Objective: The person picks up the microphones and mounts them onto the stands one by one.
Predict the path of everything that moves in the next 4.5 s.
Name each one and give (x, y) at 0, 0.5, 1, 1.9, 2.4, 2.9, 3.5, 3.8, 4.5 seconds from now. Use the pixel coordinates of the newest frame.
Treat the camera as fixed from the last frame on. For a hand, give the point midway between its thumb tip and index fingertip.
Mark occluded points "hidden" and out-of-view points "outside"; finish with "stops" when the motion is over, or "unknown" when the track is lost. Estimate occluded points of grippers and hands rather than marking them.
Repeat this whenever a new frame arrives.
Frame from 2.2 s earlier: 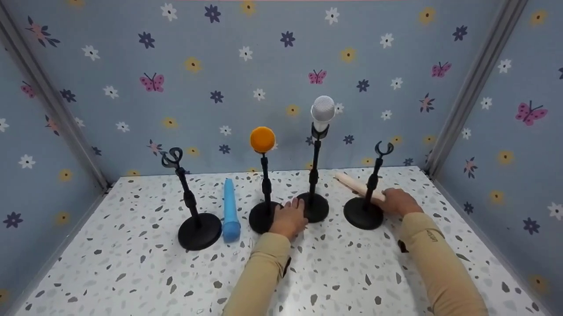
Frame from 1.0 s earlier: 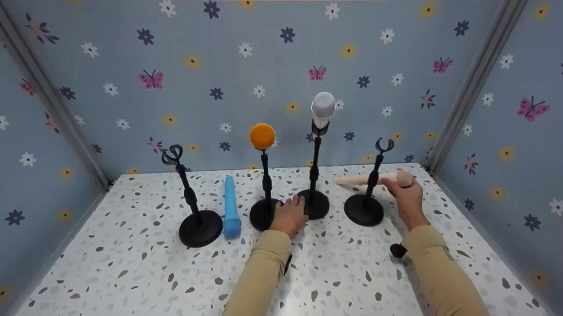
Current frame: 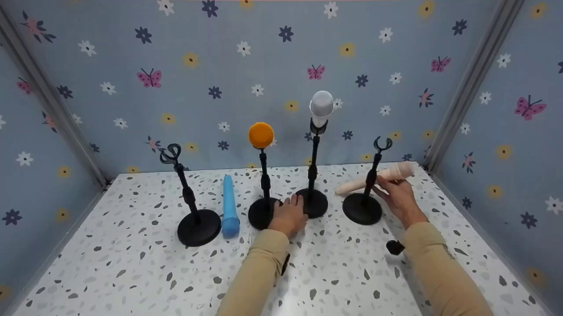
pale pink microphone: (378, 178) (379, 179) (393, 176) (386, 182) (381, 182) (355, 190) (345, 194) (343, 190) (356, 152)
black microphone stand: (370, 179) (370, 179) (371, 180) (368, 187) (350, 201) (320, 213) (295, 218) stops
left hand: (298, 201) (323, 208) (356, 202) (362, 193) (344, 209) (314, 223) (293, 221) (296, 208) (302, 207)
right hand: (375, 170) (379, 169) (394, 166) (372, 173) (364, 179) (336, 194) (321, 205) (318, 201) (315, 161)

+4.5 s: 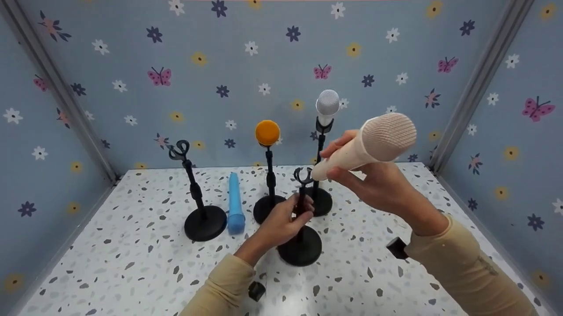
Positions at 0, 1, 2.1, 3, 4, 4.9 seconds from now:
pale pink microphone: (361, 149) (322, 162) (320, 189) (309, 180) stops
right hand: (321, 158) (294, 171) (298, 186) (290, 175) (290, 172) (317, 211)

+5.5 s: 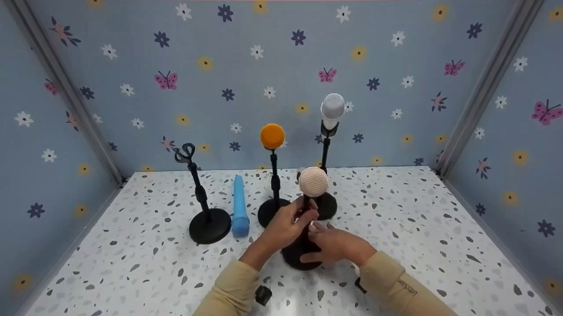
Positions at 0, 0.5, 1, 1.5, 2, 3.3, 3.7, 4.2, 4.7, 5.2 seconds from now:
pale pink microphone: (311, 181) (311, 181) (311, 182) (311, 181) (312, 181) (317, 163) (317, 153) (312, 157) (313, 156) (318, 153)
left hand: (310, 207) (310, 210) (309, 213) (308, 214) (308, 209) (309, 188) (309, 182) (309, 186) stops
right hand: (296, 239) (295, 239) (295, 237) (295, 237) (295, 236) (294, 237) (294, 236) (295, 237) (294, 236) (300, 210)

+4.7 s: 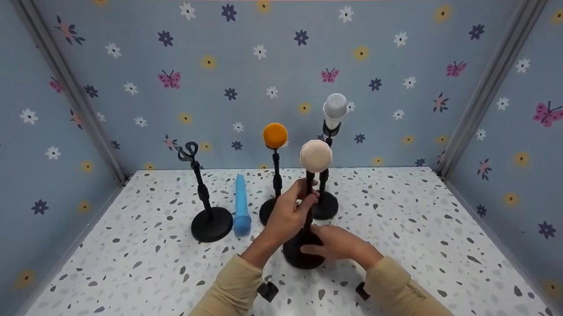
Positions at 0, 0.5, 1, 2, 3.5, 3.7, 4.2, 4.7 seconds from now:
right hand: (295, 235) (301, 209) (297, 209) stops

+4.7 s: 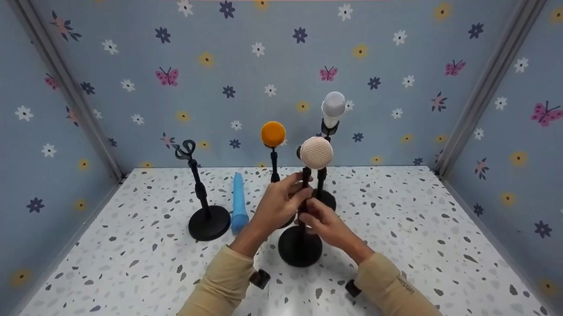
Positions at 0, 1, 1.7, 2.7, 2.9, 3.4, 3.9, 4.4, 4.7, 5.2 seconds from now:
pale pink microphone: (314, 153) (312, 150) (312, 150) (343, 147) (360, 145) (388, 136) (402, 126) (400, 118) stops
black microphone stand: (303, 212) (303, 212) (303, 212) (331, 209) (343, 206) (364, 197) (375, 185) (375, 178) stops
left hand: (306, 182) (282, 206) (285, 241) (309, 235) (320, 232) (340, 221) (350, 211) (351, 204) (351, 204) (345, 206)
right hand: (293, 209) (288, 228) (296, 243) (323, 243) (333, 239) (351, 222) (361, 208) (362, 199) (362, 200) (361, 207)

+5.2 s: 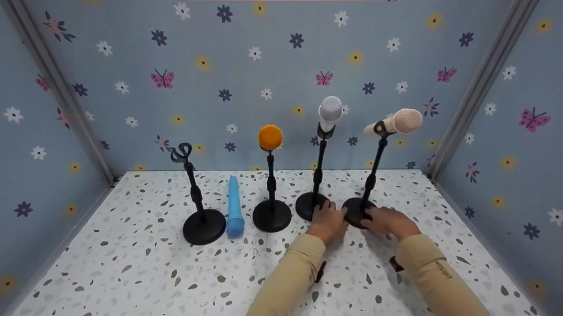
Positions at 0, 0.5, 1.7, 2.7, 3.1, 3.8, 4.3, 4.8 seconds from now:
left hand: (341, 209) (322, 213) (198, 221) (200, 216) stops
right hand: (356, 211) (346, 213) (304, 230) (275, 226) (249, 219) (234, 216) (234, 217) (237, 222)

